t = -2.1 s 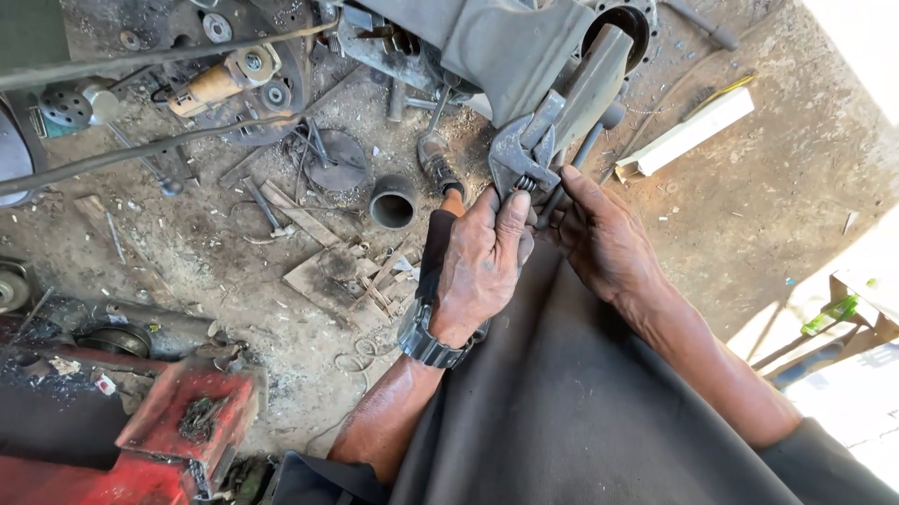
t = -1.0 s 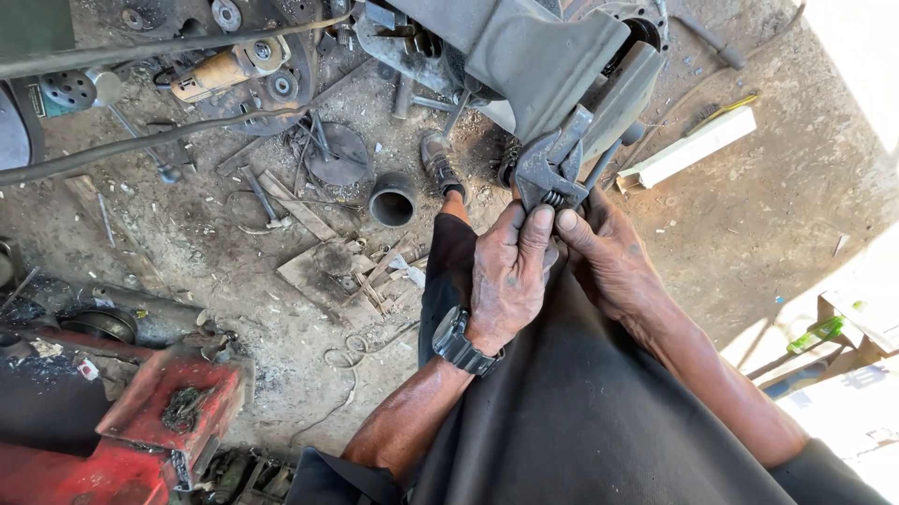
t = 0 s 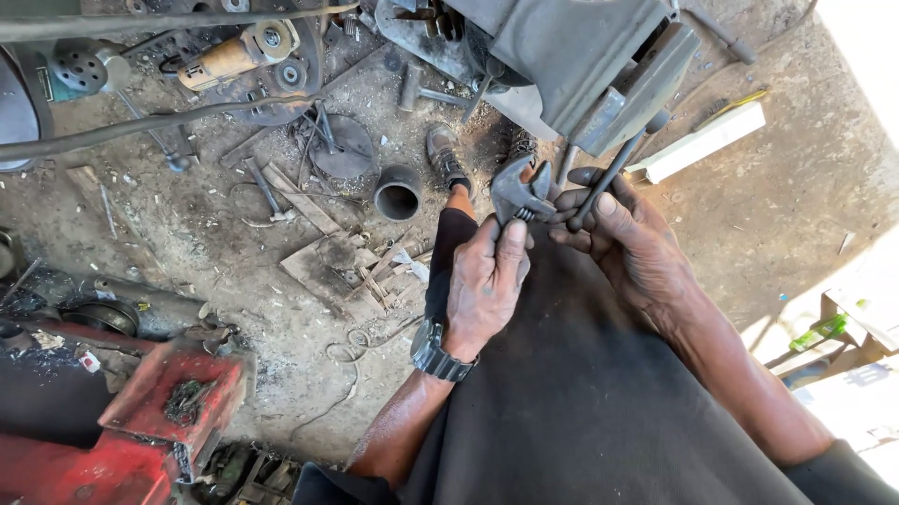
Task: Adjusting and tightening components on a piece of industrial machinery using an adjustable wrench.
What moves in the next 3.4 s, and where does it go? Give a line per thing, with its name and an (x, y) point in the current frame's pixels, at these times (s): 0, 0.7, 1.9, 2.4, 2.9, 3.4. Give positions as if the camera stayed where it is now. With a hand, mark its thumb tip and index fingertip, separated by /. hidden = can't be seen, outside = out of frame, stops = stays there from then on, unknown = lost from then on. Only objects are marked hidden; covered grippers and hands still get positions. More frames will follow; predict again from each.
adjustable wrench: (521, 205) (542, 203) (588, 167) (580, 175) (501, 199) (510, 130)
vise handle with ball ends: (615, 168) (627, 157) (650, 140) (646, 141) (634, 148) (619, 152)
small bent steel bracket: (597, 118) (597, 118) (597, 118) (597, 118) (597, 118) (613, 106)
left hand: (519, 225)/(528, 251) (535, 221)/(546, 249) (594, 180)/(589, 203) (581, 194)/(588, 218) (549, 197)/(526, 179) (606, 113)/(543, 119)
right hand: (601, 201)/(576, 175) (608, 188)/(580, 166) (600, 186)/(584, 155) (598, 182)/(585, 160) (595, 196)/(581, 171) (569, 191)/(576, 175)

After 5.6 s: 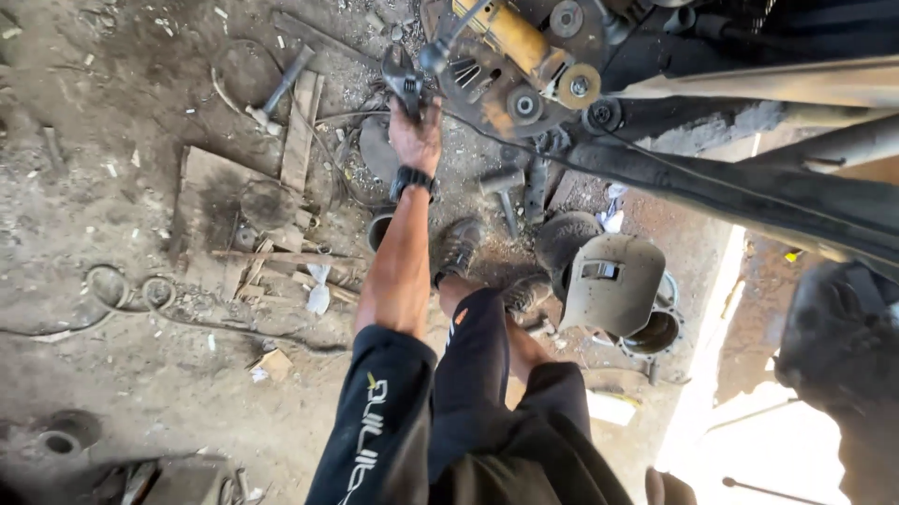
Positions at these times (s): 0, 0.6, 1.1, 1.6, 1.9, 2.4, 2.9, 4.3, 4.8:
adjustable wrench: (406, 87) (517, 330) (507, 347) (539, 354) (555, 348) (791, 320) (814, 298) (885, 492) outside
left hand: (440, 102)/(420, 96) (528, 354)/(497, 344) (522, 378)/(487, 362) (543, 385)/(540, 359) (565, 387)/(531, 361) (811, 367)/(762, 359) (834, 346)/(794, 301) outside outside

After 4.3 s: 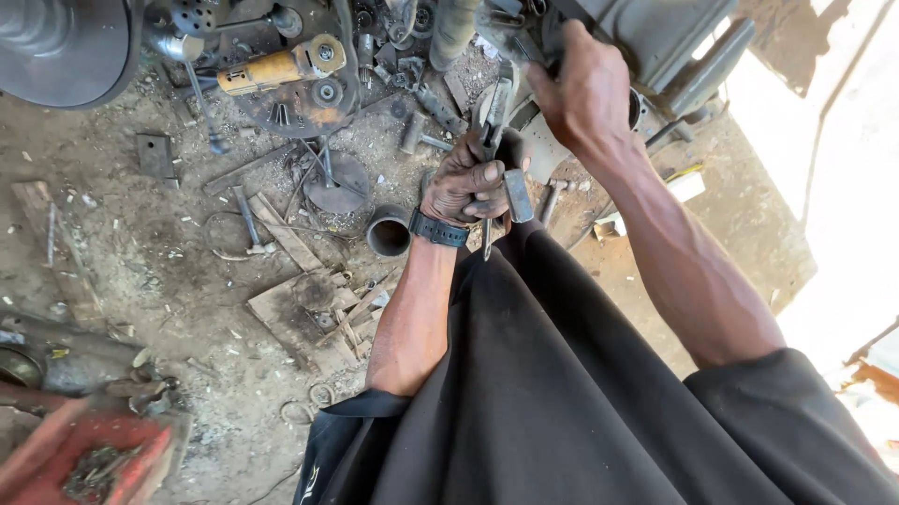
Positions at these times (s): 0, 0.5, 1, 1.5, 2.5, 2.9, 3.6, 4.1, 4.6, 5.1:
adjustable wrench: (492, 133) (607, 143) (628, 147) (630, 141) (624, 130) (590, 148) (275, 184) (246, 133) (321, 220) (382, 208)
small bent steel bracket: (518, 195) (590, 224) (646, 168) (656, 162) (655, 155) (617, 179) (475, 199) hidden hidden hidden
left hand: (498, 169)/(500, 154) (599, 196)/(613, 195) (652, 183)/(642, 161) (662, 167)/(648, 147) (653, 156)/(642, 135) (615, 177)/(605, 156) (287, 170)/(291, 179) (258, 143)/(252, 142) (333, 220)/(347, 236) (404, 224)/(395, 228)
right hand: (531, 70)/(558, 68) (604, 228)/(590, 219) (652, 177)/(652, 171) (685, 163)/(668, 164) (679, 168)/(655, 165) (625, 182)/(615, 180) (459, 215)/(469, 208) (473, 222)/(485, 215) (497, 97)/(514, 84) (498, 100)/(507, 90)

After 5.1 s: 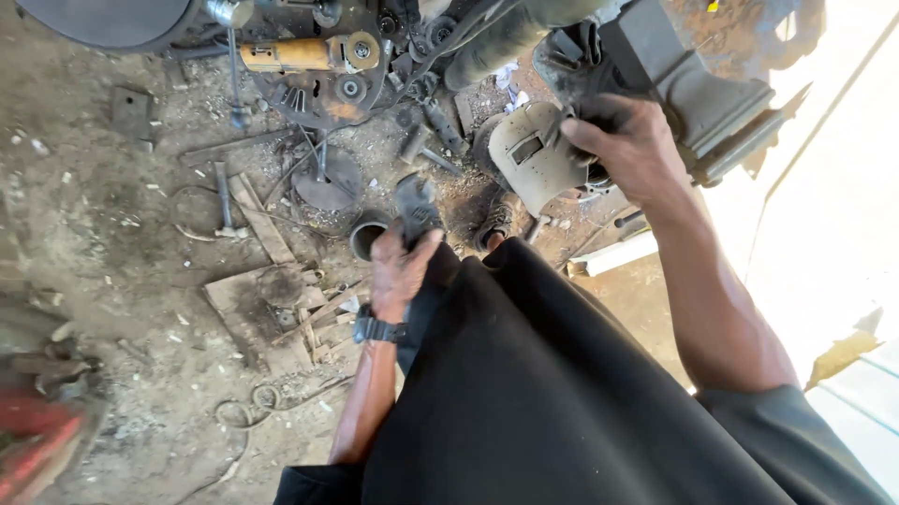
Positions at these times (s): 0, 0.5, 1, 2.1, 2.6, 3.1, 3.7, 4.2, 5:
adjustable wrench: (417, 213) (621, 189) (692, 185) (692, 142) (698, 136) (706, 135) (703, 137) (705, 184) (699, 183)
vise handle with ball ends: (629, 217) hidden hidden (661, 202) (683, 208) (702, 158) (668, 211) (694, 212) (692, 211)
small bent steel bracket: (597, 115) (648, 197) (699, 202) (721, 157) (727, 153) (736, 152) stops
left hand: (437, 232)/(425, 235) (653, 223)/(640, 206) (726, 213)/(707, 211) (708, 163)/(693, 177) (718, 157)/(701, 176) (728, 161)/(712, 170) (727, 157)/(712, 169) (714, 190)/(687, 218) (704, 190)/(691, 220)
right hand: (564, 133)/(571, 126) (673, 197)/(651, 178) (699, 202)/(682, 188) (681, 205)/(659, 214) (686, 226)/(691, 208) (754, 140)/(755, 143) (675, 221)/(637, 234) (705, 214)/(685, 238) (702, 217)/(674, 242)

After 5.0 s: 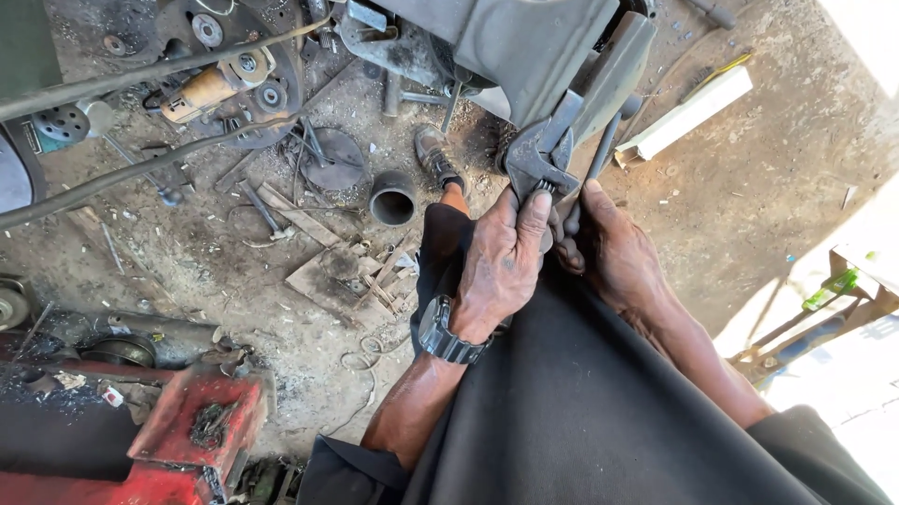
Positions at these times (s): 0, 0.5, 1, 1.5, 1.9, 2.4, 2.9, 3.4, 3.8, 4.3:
adjustable wrench: (537, 171) (535, 172) (539, 167) (540, 169) (458, 206) (501, 133) (506, 130) (462, 176) (272, 192) (263, 132)
vise handle with ball ends: (598, 161) (598, 163) (596, 160) (597, 160) (599, 162) (584, 170) (593, 165) (611, 159) (625, 153) (625, 153)
small bent steel bracket: (560, 121) (560, 121) (560, 121) (560, 121) (560, 121) (559, 128) (568, 125) (538, 171) hidden hidden
left hand: (535, 186)/(544, 216) (535, 188)/(542, 216) (536, 184)/(547, 208) (531, 194)/(546, 218) (499, 216)/(489, 220) (539, 150)/(526, 166) (547, 157)/(533, 158) (485, 219)/(492, 188) (287, 177)/(299, 187) (273, 127)/(277, 125)
right hand: (592, 182)/(563, 223) (587, 179)/(562, 226) (587, 183)/(562, 219) (590, 181)/(566, 219) (586, 188)/(564, 228) (540, 216)/(543, 225) (551, 159)/(545, 160) outside (611, 188)/(622, 196) (513, 218)/(535, 231)

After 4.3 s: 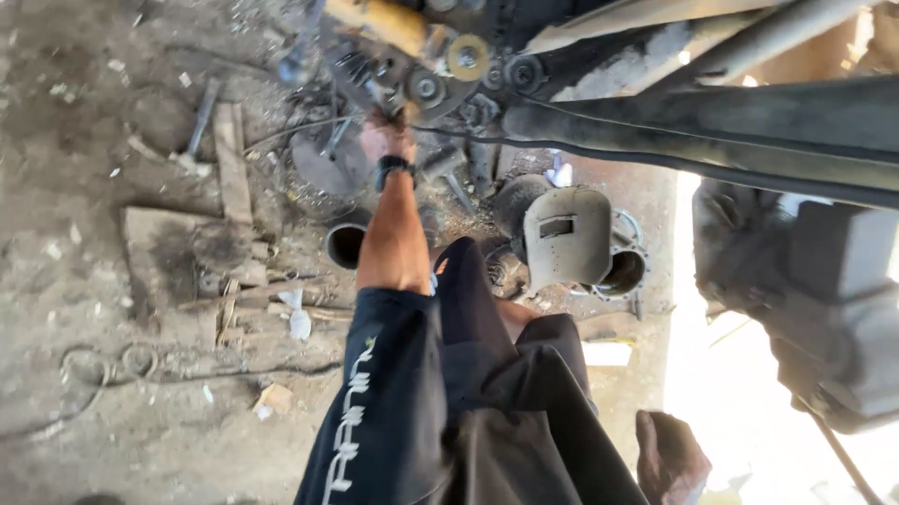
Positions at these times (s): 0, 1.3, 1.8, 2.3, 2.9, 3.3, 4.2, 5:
adjustable wrench: (368, 93) (708, 323) (889, 448) outside (891, 395) (889, 398) outside outside
vise handle with ball ends: (843, 456) (843, 456) (843, 456) (843, 456) (843, 456) outside (876, 465) outside
small bent steel bracket: hidden (845, 390) outside outside (898, 427) (889, 428) outside outside
left hand: (383, 100)/(388, 102) (729, 382)/(670, 368) outside/(869, 469) outside (883, 432)/(882, 422) (875, 430)/(874, 432) outside outside
right hand: (639, 408)/(641, 430) (852, 404)/(849, 403) outside outside outside outside outside/(874, 427) outside

